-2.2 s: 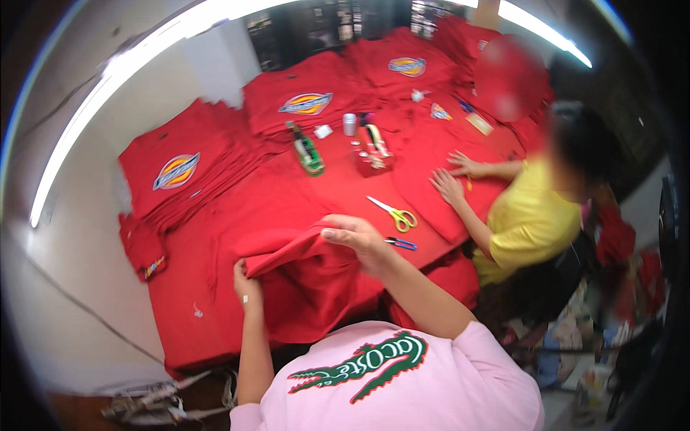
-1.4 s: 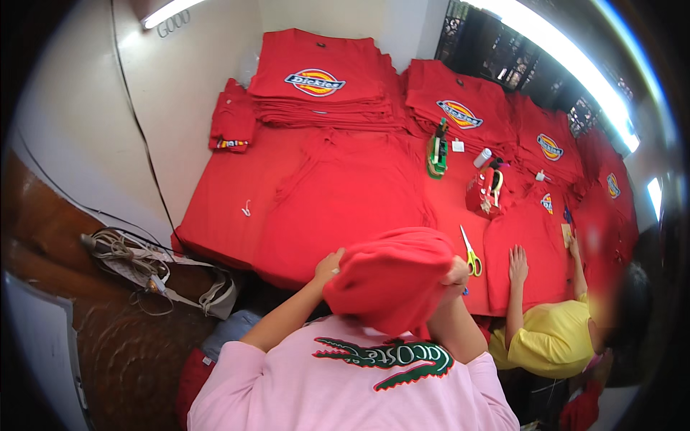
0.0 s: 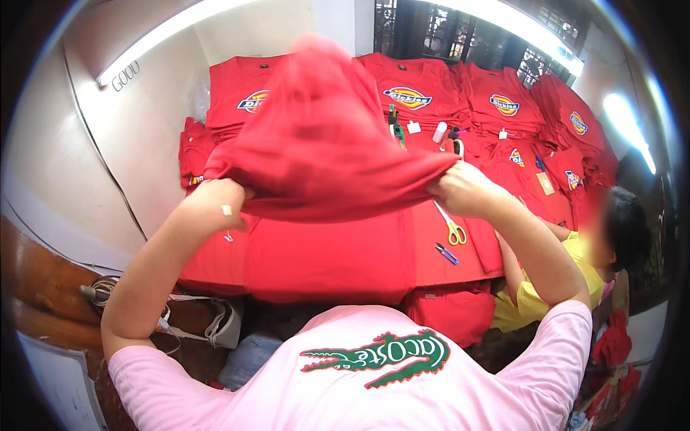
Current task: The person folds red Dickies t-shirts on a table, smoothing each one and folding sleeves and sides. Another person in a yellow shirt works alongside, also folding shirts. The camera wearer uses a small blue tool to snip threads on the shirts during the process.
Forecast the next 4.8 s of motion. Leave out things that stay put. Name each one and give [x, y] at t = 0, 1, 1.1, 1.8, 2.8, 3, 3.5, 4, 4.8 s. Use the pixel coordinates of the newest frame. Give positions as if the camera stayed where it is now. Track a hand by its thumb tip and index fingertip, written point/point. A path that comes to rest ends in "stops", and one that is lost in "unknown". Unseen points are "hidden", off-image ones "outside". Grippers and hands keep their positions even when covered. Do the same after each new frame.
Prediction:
red Dickies t-shirt: [323, 145] [347, 169] [340, 181] [335, 205] [336, 233] [339, 235] [336, 239] [343, 234] [344, 235]
small blue thread snips: [446, 254] [446, 254] [446, 254] [446, 254] [446, 254] [446, 254] [446, 254] [446, 254] [378, 193]
left hand: [235, 213]/[235, 185] [74, 152]/[95, 127] [103, 148]/[121, 130] [219, 256]/[221, 248] [307, 244]/[294, 224] [284, 235]/[267, 219] [326, 212]/[321, 192] [318, 184]/[311, 166] [335, 185]/[334, 184]
right hand: [443, 186]/[444, 182] [580, 157]/[573, 123] [556, 148]/[551, 124] [448, 243]/[450, 228] [357, 251]/[367, 227] [396, 242]/[411, 223] [338, 228]/[342, 205] [369, 198]/[376, 179] [382, 201]/[383, 199]

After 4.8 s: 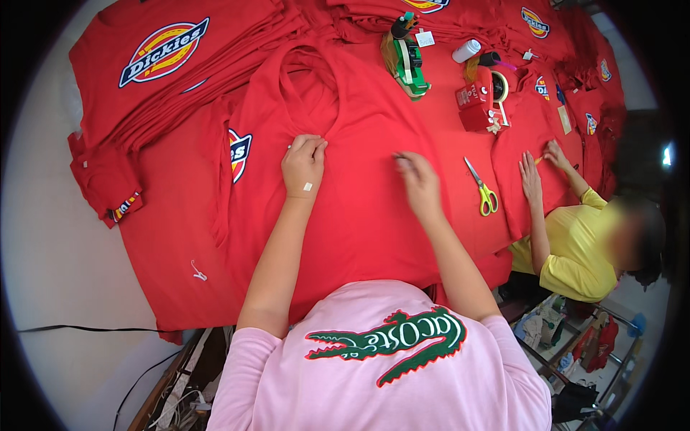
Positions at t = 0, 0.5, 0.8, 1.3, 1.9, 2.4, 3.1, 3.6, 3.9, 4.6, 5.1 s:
red Dickies t-shirt: [340, 189] [338, 190] [337, 192] [334, 185] [334, 185] [352, 187] [311, 194] [326, 196] [329, 197] [331, 191] [349, 233]
small blue thread snips: [401, 158] [339, 147] [339, 147] [415, 143] [447, 182] [470, 213] stops
left hand: [324, 142]/[321, 141] [323, 145]/[320, 141] [324, 145]/[322, 141] [229, 208]/[237, 201] [275, 299]/[262, 294] [293, 283]/[294, 272] [279, 166]/[266, 136] [257, 252]/[234, 245] [251, 251]/[243, 252] [236, 264]/[233, 263] [290, 328]/[282, 323]
right hand: [404, 165]/[404, 157] [334, 151]/[342, 142] [333, 149]/[340, 142] [407, 143]/[415, 137] [447, 191]/[454, 179] [293, 283]/[295, 274] [436, 266]/[433, 231] [431, 233]/[435, 214] [333, 277]/[316, 257] [438, 227]/[449, 210] [452, 260]/[458, 240]

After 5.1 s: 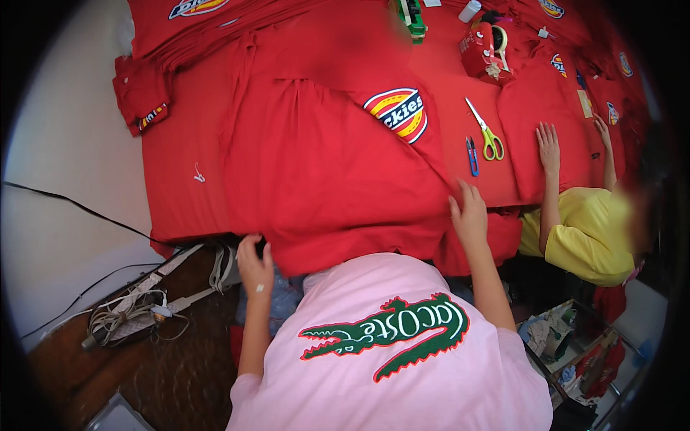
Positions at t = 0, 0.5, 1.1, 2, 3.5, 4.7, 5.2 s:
red Dickies t-shirt: [350, 167] [350, 155] [346, 140] [348, 142] [349, 150] [354, 151] [348, 99]
left hand: [269, 242]/[263, 236] [307, 145]/[290, 117] [329, 118]/[321, 91] [314, 51]/[306, 44] [313, 51]/[306, 45] [244, 159]/[250, 162] [240, 59]/[220, 49]
right hand: [450, 200]/[457, 178] [380, 132]/[387, 110] [372, 107]/[375, 93] [356, 69]/[356, 61] [514, 80]/[491, 80] [469, 149]/[470, 151] [465, 36]/[476, 28]

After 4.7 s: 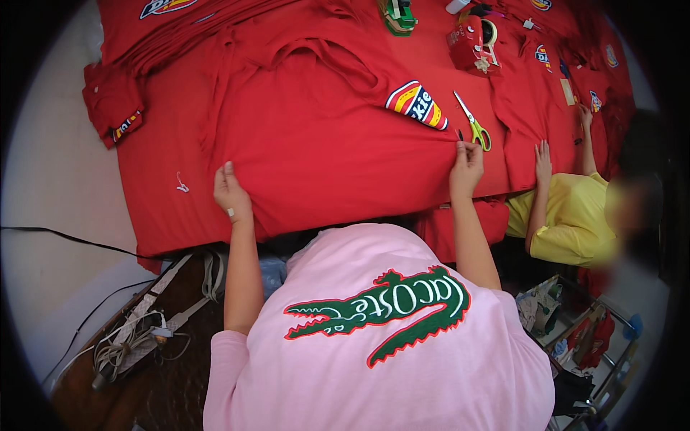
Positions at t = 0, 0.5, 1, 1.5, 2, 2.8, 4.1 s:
red Dickies t-shirt: [340, 145] [338, 98] [335, 104] [338, 103] [336, 94] [340, 99] [340, 99]
small blue thread snips: [460, 137] [460, 137] [460, 137] [460, 137] [418, 148] [362, 163] [367, 160]
left hand: [229, 163]/[235, 165] [221, 57]/[199, 47] [269, 150]/[247, 129] [324, 173]/[325, 156] [322, 144]/[321, 140] [332, 158]/[318, 146] [334, 158]/[324, 148]
right hand: [458, 142]/[459, 144] [463, 34]/[473, 27] [404, 168]/[423, 136] [448, 159]/[461, 145] [423, 146]/[416, 145] [353, 170]/[359, 159] [361, 161]/[365, 157]

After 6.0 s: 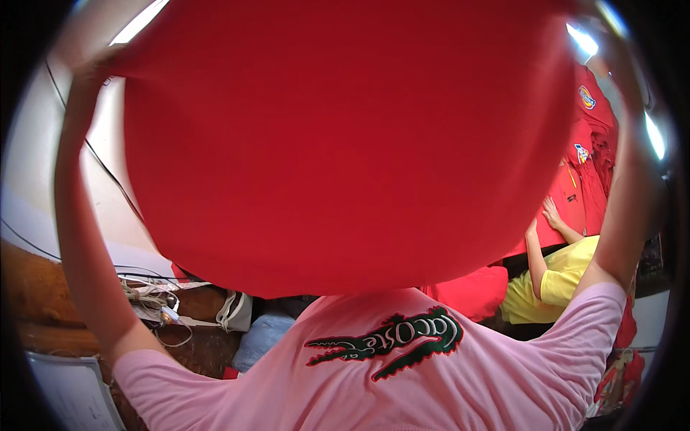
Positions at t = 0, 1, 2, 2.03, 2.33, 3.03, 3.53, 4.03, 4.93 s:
red Dickies t-shirt: [345, 140] [342, 205] [349, 216] [349, 216] [351, 218] [349, 214] [358, 213] [360, 208] [361, 204]
left hand: [107, 67]/[116, 55] [276, 295]/[276, 289] [264, 277]/[270, 279] [264, 277]/[269, 279] [262, 279]/[268, 281] [268, 291]/[271, 291] [391, 276]/[407, 278] [384, 264]/[391, 253] [315, 230]/[324, 222]

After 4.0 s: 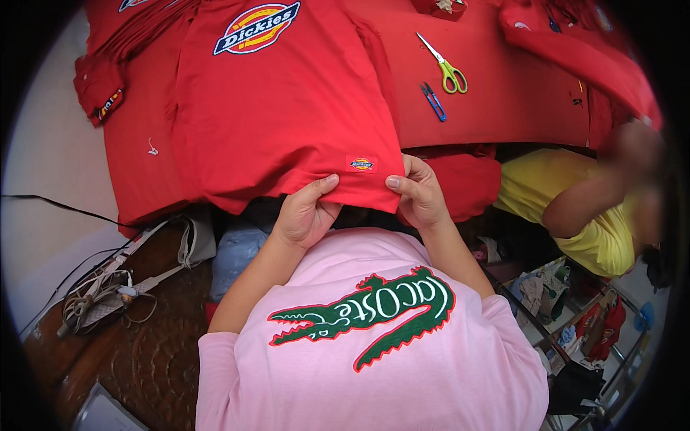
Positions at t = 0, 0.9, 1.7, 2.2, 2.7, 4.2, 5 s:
red Dickies t-shirt: [282, 97] [287, 89] [277, 87] [269, 86] [271, 84] [276, 82] [269, 100]
left hand: [331, 175]/[342, 154] [230, 141]/[243, 125] [227, 165]/[206, 158] [289, 143]/[275, 120] [315, 163]/[284, 106] [266, 156]/[277, 128] [194, 184]/[198, 177]
right hand: [389, 181]/[403, 184] [398, 152]/[413, 158] [369, 131]/[379, 128] [352, 142]/[351, 113] [376, 167]/[373, 143] [385, 161]/[388, 157] [394, 99]/[391, 97]

